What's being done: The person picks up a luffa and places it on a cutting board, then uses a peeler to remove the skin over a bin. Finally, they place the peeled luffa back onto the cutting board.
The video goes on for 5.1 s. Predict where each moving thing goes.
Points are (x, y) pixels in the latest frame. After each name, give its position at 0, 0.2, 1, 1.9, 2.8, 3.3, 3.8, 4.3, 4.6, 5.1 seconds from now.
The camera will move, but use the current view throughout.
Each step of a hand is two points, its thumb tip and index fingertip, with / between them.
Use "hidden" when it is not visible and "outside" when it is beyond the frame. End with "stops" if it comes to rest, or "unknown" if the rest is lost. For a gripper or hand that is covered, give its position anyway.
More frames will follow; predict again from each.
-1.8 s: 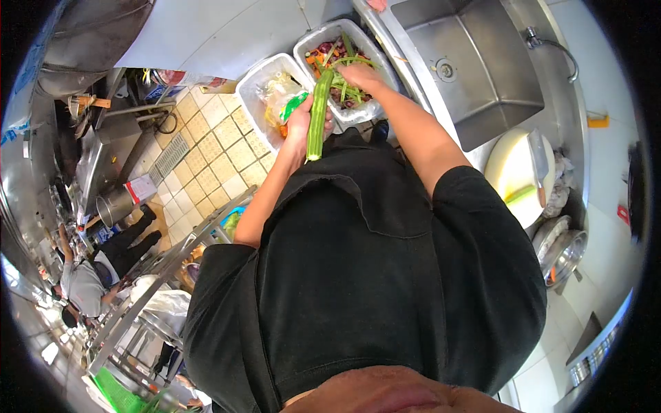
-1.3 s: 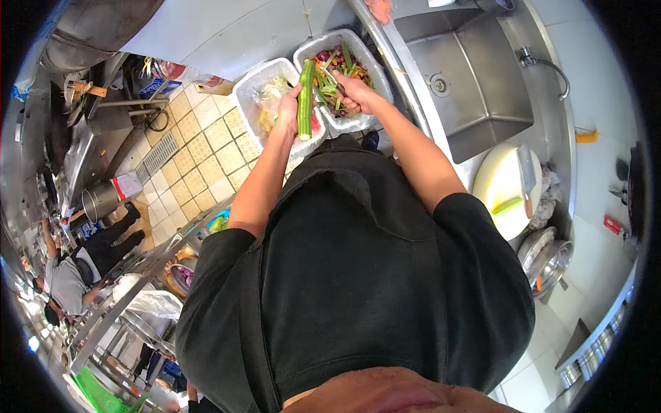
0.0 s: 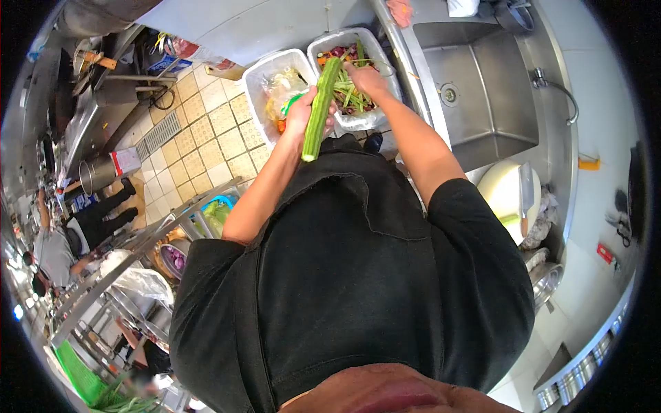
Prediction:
long green luffa: (321, 106) (309, 91) (321, 109) (316, 82) (318, 103) (315, 82) (313, 85) (313, 93) (323, 108) (307, 91)
metal vegetable peeler: (344, 63) (331, 70) (336, 69) (322, 104) (348, 52) (320, 106) (321, 115) (318, 92) (346, 57) (321, 100)
left hand: (311, 86)/(329, 97) (299, 78)/(316, 85) (312, 87)/(330, 98) (306, 71)/(322, 76) (311, 83)/(328, 93) (305, 67)/(320, 73) (301, 70)/(316, 76) (300, 77)/(315, 82) (316, 88)/(331, 97) (296, 73)/(311, 79)
right hand: (348, 62)/(358, 75) (336, 74)/(346, 91) (338, 67)/(352, 78) (331, 101)/(347, 115) (354, 50)/(367, 60) (327, 103)/(347, 117) (329, 108)/(348, 125) (324, 88)/(342, 103) (336, 54)/(352, 65) (329, 92)/(344, 111)

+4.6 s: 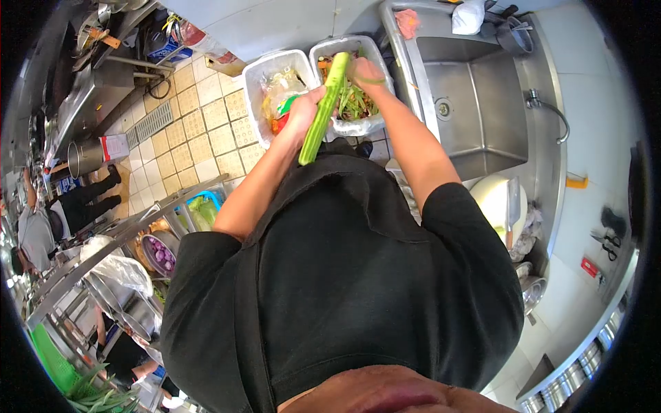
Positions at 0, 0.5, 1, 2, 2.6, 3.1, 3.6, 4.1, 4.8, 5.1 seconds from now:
long green luffa: (325, 106) (310, 90) (315, 88) (314, 81) (319, 82) (335, 94) (322, 81) (325, 84) (326, 96) (315, 92)
metal vegetable peeler: (350, 61) (324, 99) (326, 115) (324, 97) (328, 94) (332, 84) (336, 74) (334, 107) (355, 54) (371, 62)
left hand: (321, 86)/(334, 96) (301, 71)/(314, 79) (305, 69)/(316, 77) (304, 60)/(319, 69) (309, 60)/(322, 68) (329, 68)/(342, 81) (317, 63)/(331, 69) (314, 65)/(330, 71) (324, 71)/(337, 81) (313, 70)/(322, 78)
right hand: (342, 57)/(354, 70) (333, 91)/(344, 112) (332, 108)/(347, 124) (331, 90)/(347, 108) (334, 89)/(349, 108) (347, 49)/(358, 61) (345, 76)/(355, 98) (343, 102)/(358, 119) (360, 52)/(364, 67) (372, 56)/(371, 74)

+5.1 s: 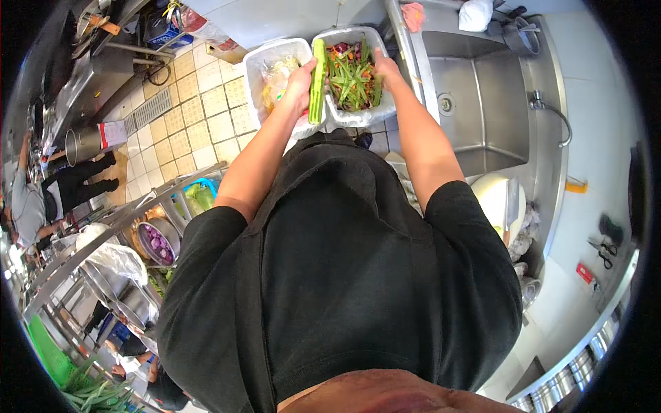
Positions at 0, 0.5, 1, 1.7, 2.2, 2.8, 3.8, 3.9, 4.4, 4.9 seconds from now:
long green luffa: (317, 81) (318, 76) (318, 78) (330, 83) (319, 68) (331, 89) (313, 76) (315, 73) (319, 70) (331, 80)
metal vegetable peeler: (375, 54) (330, 84) (331, 103) (358, 41) (329, 95) (338, 49) (370, 51) (362, 64) (328, 104) (335, 52)
left hand: (315, 58)/(324, 67) (307, 56)/(321, 63) (306, 58)/(321, 65) (326, 56)/(341, 68) (306, 47)/(322, 56) (321, 60)/(335, 70) (305, 53)/(320, 62) (305, 50)/(321, 59) (305, 47)/(323, 55) (320, 56)/(334, 63)
right hand: (376, 47)/(375, 66) (340, 83)/(351, 98) (341, 98)/(353, 113) (362, 39)/(371, 54) (337, 91)/(351, 106) (345, 50)/(355, 69) (354, 56)/(365, 66) (346, 63)/(366, 72) (335, 100)/(352, 112) (345, 54)/(356, 70)

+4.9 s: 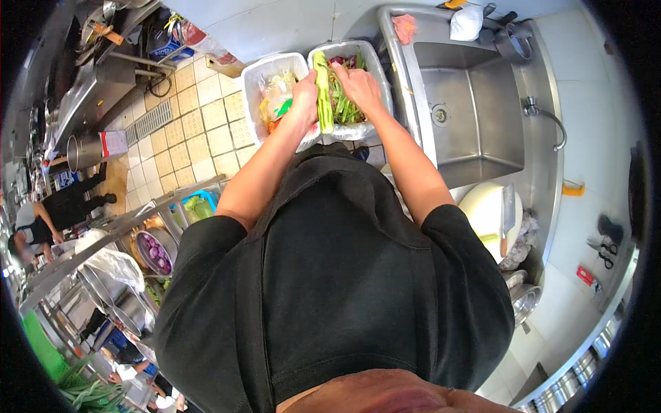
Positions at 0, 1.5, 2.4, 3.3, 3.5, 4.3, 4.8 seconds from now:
long green luffa: (323, 93) (322, 91) (313, 76) (320, 89) (325, 94) (316, 74) (307, 75)
metal vegetable peeler: (327, 66) (342, 72) (324, 100) (328, 62) (353, 58) (325, 100) (318, 102)
left hand: (312, 70)/(326, 77) (318, 66)/(328, 75) (303, 57)/(318, 67) (311, 68)/(327, 77) (319, 72)/(333, 82) (305, 55)/(319, 63) (294, 57)/(309, 67)
right hand: (336, 67)/(348, 83) (330, 68)/(334, 82) (331, 97)/(346, 110) (338, 63)/(345, 83) (349, 52)/(359, 69) (334, 97)/(348, 112) (327, 97)/(342, 112)

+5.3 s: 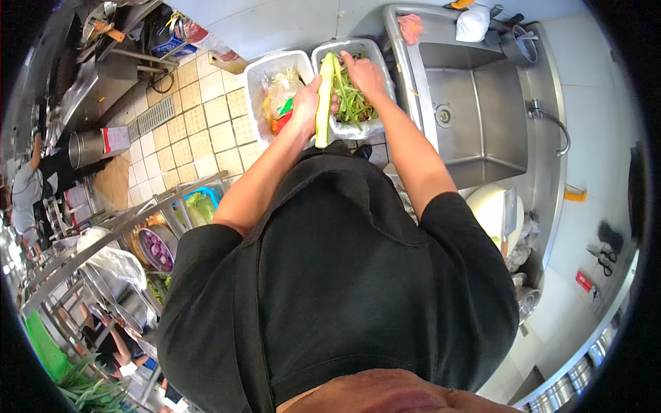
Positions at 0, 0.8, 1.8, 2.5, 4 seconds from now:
long green luffa: (324, 100) (317, 79) (331, 90) (321, 77) (319, 75)
metal vegetable peeler: (340, 57) (328, 109) (350, 80) (337, 92) (328, 110)
left hand: (316, 75)/(331, 86) (305, 62)/(319, 71) (324, 70)/(336, 78) (313, 58)/(326, 68) (312, 59)/(325, 67)
right hand: (346, 54)/(357, 70) (336, 107)/(353, 123) (342, 78)/(346, 89) (344, 90)/(357, 105) (337, 107)/(354, 123)

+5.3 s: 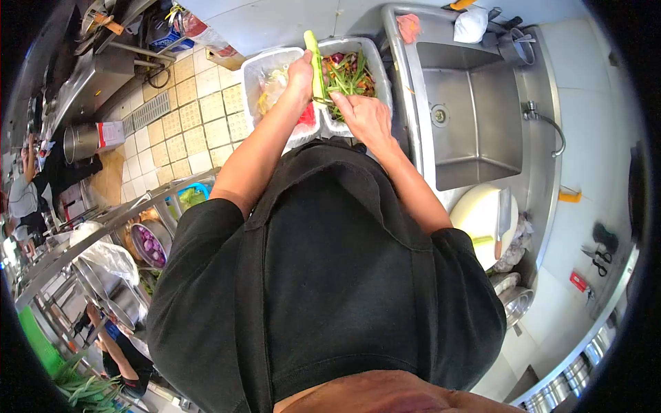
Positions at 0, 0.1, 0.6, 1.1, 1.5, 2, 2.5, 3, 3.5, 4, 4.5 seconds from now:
long green luffa: (316, 68) (317, 70) (327, 87) (314, 68) (321, 78) (316, 74) (311, 74) (309, 71) (319, 80) (311, 76) (301, 75)
metal vegetable peeler: (324, 100) (326, 103) (346, 37) (320, 99) (326, 67) (336, 84) (356, 72) (317, 102) (341, 46) (316, 63) (319, 71)
left hand: (308, 50)/(320, 58) (308, 51)/(320, 58) (323, 64)/(335, 75) (304, 51)/(321, 61) (312, 57)/(327, 68) (311, 50)/(321, 61) (302, 53)/(317, 64) (298, 52)/(314, 62) (312, 60)/(325, 69) (302, 58)/(316, 67) (293, 57)/(305, 52)
right hand: (335, 97)/(351, 113) (336, 99)/(351, 115) (356, 37)/(364, 55) (328, 97)/(345, 113) (338, 69)/(352, 87) (324, 79)/(339, 94) (343, 70)/(354, 80) (324, 98)/(340, 112) (343, 48)/(353, 67) (326, 63)/(339, 78) (304, 73)/(309, 73)

